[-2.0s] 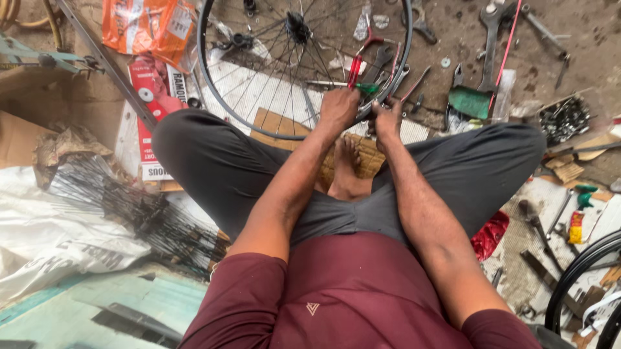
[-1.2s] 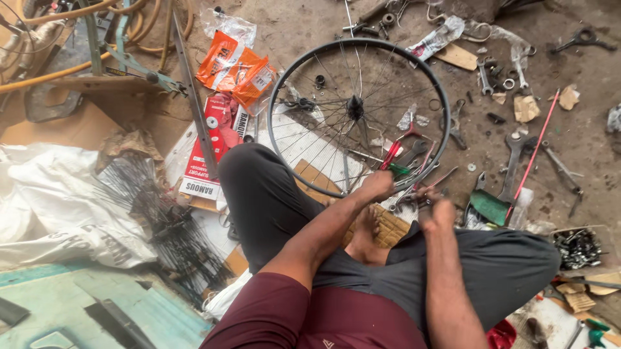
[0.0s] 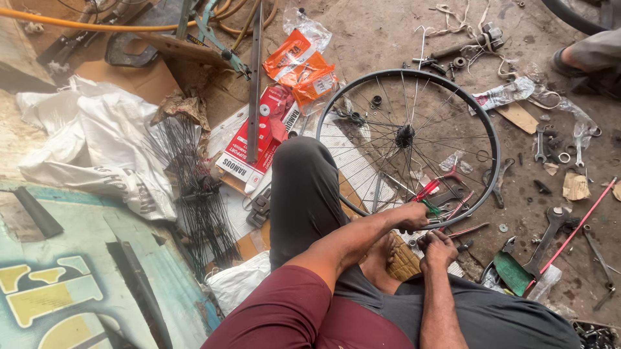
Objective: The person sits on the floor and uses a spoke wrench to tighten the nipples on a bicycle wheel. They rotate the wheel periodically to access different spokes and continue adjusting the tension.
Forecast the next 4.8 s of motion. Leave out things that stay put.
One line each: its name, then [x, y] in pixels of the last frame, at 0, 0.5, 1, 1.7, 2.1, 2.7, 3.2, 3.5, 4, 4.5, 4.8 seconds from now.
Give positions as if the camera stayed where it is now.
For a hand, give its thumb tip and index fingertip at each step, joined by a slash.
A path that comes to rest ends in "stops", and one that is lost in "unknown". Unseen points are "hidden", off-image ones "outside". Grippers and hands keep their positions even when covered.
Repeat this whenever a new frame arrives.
left hand: [424, 221]/[421, 227] [428, 223]/[423, 227] [433, 223]/[427, 227] [433, 223]/[428, 226] [432, 224]/[428, 225] [434, 225]/[429, 228] [431, 228]/[429, 229] [435, 227]/[429, 232] stops

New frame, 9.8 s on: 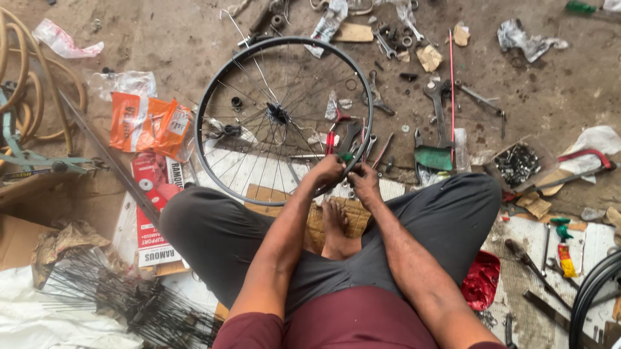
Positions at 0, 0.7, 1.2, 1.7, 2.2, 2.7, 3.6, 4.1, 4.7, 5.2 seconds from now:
left hand: [348, 166]/[346, 172] [345, 170]/[345, 175] [341, 165]/[342, 170] [341, 161]/[340, 161] [341, 165]/[340, 170] [343, 160]/[340, 168] [341, 161]/[338, 174] [340, 165]/[336, 175] [343, 173]/[336, 173] [330, 185]/[322, 187]
right hand: [348, 173]/[348, 170] [348, 173]/[347, 171] [345, 171]/[347, 167] [346, 172]/[347, 167] [344, 170]/[347, 166] [345, 169]/[346, 167] [342, 171]/[345, 168] [342, 172]/[343, 170] [360, 158]/[356, 158] [373, 151]/[371, 149]

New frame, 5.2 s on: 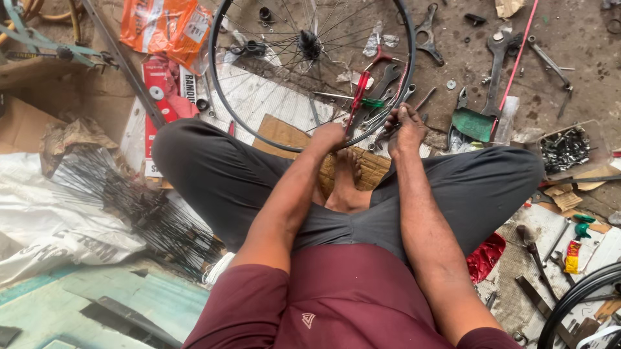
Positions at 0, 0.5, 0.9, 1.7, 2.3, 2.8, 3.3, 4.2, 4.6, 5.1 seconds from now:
black spoked bicycle wheel: [310, 50] [304, 56] [308, 52] [305, 56] [304, 28] [294, 33] [292, 30] [291, 26] [294, 29] [302, 27]
left hand: [346, 137]/[337, 138] [324, 75]/[318, 76] [265, 48]/[270, 51] [263, 34]/[267, 36] [298, 30]/[296, 36] [310, 73]/[297, 65] [321, 59]/[320, 53] [314, 64]/[318, 65] [336, 97]/[332, 98] [339, 105]/[338, 102]
right hand: [404, 107]/[402, 105] [400, 118]/[403, 116] [400, 114]/[396, 124] [383, 108]/[382, 115] [350, 119]/[348, 124] [356, 121]/[354, 116] [359, 117]/[360, 116] [355, 108]/[355, 107] [361, 103]/[360, 102] [368, 99]/[368, 97]

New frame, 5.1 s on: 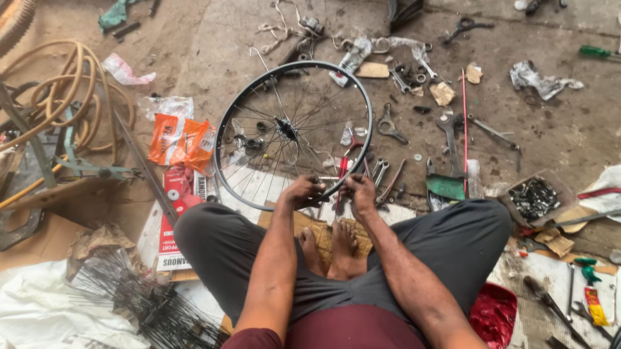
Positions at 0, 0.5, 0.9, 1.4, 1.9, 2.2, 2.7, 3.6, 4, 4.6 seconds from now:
left hand: [325, 186]/[325, 185] [328, 179]/[331, 182] [326, 179]/[329, 182] [334, 175]/[329, 176] stops
right hand: [349, 179]/[349, 178] [357, 183]/[358, 178] [343, 187]/[344, 182] [340, 186]/[341, 182] [340, 186]/[340, 183] [343, 184]/[344, 181] [341, 186]/[341, 184] stops

